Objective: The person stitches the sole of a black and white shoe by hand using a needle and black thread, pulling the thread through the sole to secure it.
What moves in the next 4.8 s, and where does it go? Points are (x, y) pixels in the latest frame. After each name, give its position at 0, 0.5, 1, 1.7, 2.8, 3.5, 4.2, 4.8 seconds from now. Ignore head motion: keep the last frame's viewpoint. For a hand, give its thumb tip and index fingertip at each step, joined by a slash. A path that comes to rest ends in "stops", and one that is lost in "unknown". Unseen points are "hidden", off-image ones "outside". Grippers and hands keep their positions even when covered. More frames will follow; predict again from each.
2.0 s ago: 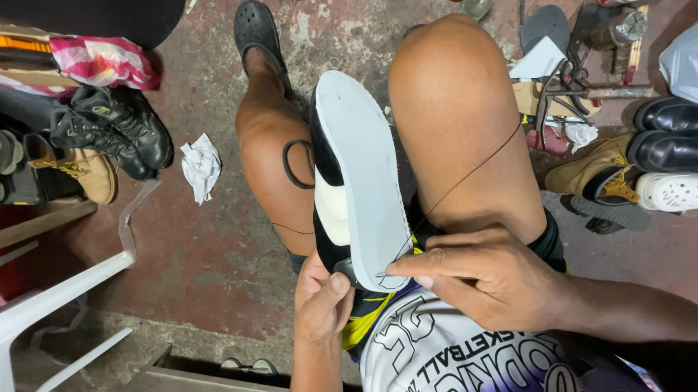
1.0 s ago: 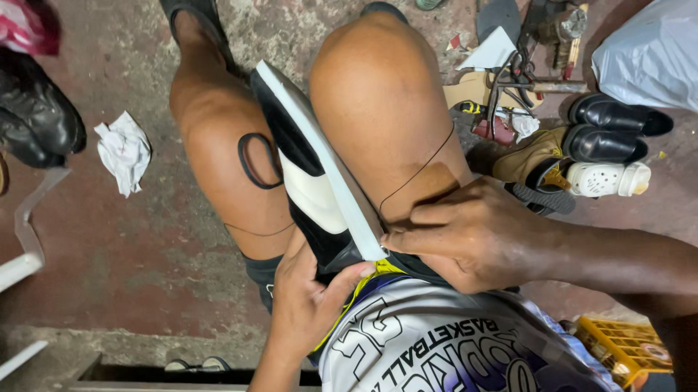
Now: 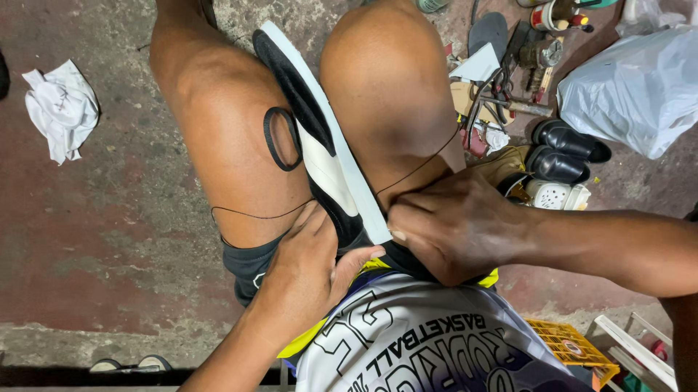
black and white sneaker: (325, 152) (339, 153) (384, 155) (348, 169) (340, 161) (318, 168) (347, 146) (332, 146)
stitching awl needle: (436, 210) (462, 199) (503, 196) hidden hidden (438, 197) (435, 239) (487, 229)
black thread: (421, 167) (236, 244) (483, 151) (433, 161) (410, 156) (394, 157) (392, 147) (380, 259)
left hand: (380, 251)/(358, 209) (215, 287)/(211, 288) (336, 292)/(323, 290) (352, 249)/(338, 262) (331, 251)/(323, 259) (315, 246)/(308, 252) (405, 229)/(405, 225) (421, 267)/(418, 187)
right hand: (410, 233)/(410, 229) (446, 214)/(442, 213) (487, 207)/(479, 208) (447, 231)/(432, 223) (433, 238)/(428, 218) (421, 229)/(469, 184) (436, 286)/(445, 226) (457, 244)/(452, 237)

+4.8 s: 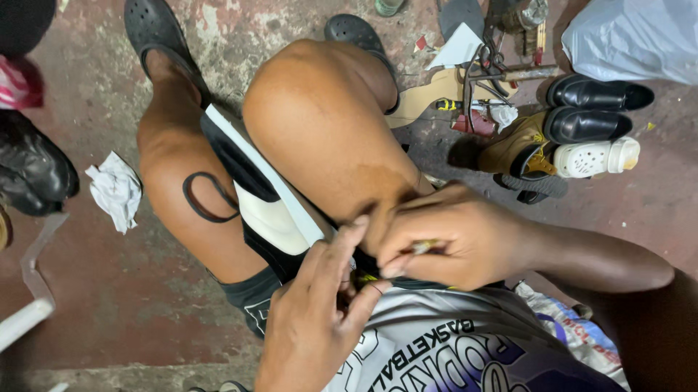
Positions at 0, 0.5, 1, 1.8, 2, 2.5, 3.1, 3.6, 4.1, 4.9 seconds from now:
black and white sneaker: (267, 201) (274, 197) (269, 199) (291, 204) (284, 205) (289, 209) (286, 214) (287, 211) (296, 217) (254, 216)
stitching awl needle: (420, 248) (590, 41) (422, 222) (386, 255) (381, 254) (431, 242) (425, 221) (371, 227) (372, 226) (478, 197)
black thread: (371, 279) (392, 212) (387, 215) (420, 202) (409, 203) (224, 255) (224, 257) (229, 262) (234, 269) (399, 194)
left hand: (382, 289)/(355, 218) (398, 303)/(333, 211) (395, 284)/(319, 196) (198, 309)/(197, 356) (182, 313)/(177, 326) (304, 283)/(294, 290) (299, 293)/(301, 269) (321, 288)/(316, 292) (327, 286)/(295, 308) (241, 316)/(257, 257)
right hand: (391, 269)/(387, 263) (572, 41)/(567, 34) (459, 211)/(442, 192) (350, 288)/(342, 231) (350, 291)/(339, 233) (431, 293)/(401, 202) (393, 239)/(411, 241) (344, 244)/(363, 249) (338, 235)/(364, 241) (446, 196)/(427, 185)

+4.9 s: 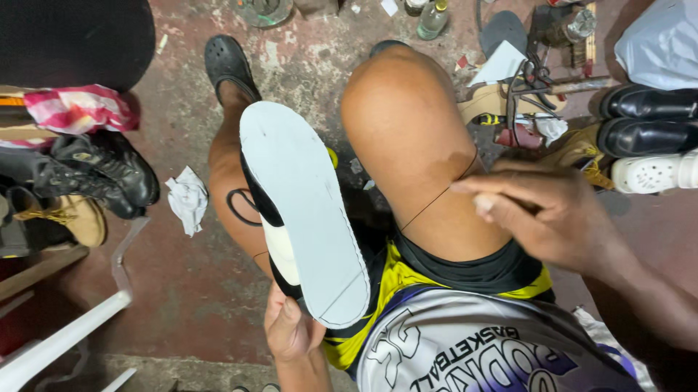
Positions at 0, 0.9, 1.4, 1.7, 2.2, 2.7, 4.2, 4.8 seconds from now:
black and white sneaker: (300, 216) (322, 209) (320, 202) (323, 205) (318, 212) (321, 205) (349, 203) (334, 206)
stitching awl needle: (513, 203) (360, 303) (367, 288) (388, 262) (390, 263) hidden (434, 232) hidden
black thread: (428, 206) (428, 206) (428, 206) (428, 206) (428, 206) (428, 206) (278, 281) (282, 273)
left hand: (286, 304)/(300, 254) (318, 303)/(334, 252) (323, 296)/(334, 252) (377, 297)/(345, 250) (380, 292)/(350, 249) (381, 290)/(349, 265) (309, 289)/(327, 285) (356, 282)/(346, 294)
right hand: (480, 201)/(461, 191) (403, 301)/(366, 291) (415, 287)/(378, 276) (424, 262)/(394, 252) (426, 252)/(399, 254) (428, 273)/(395, 253) (438, 238)/(429, 238) (416, 257)/(418, 244)

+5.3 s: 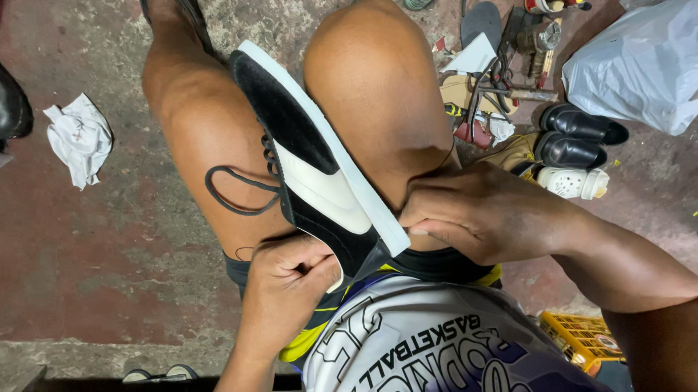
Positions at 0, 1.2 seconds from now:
black and white sneaker: (316, 172) (300, 180)
left hand: (333, 263)/(327, 271) (316, 278)/(311, 281)
right hand: (412, 247)/(418, 228) (397, 247)/(430, 216)

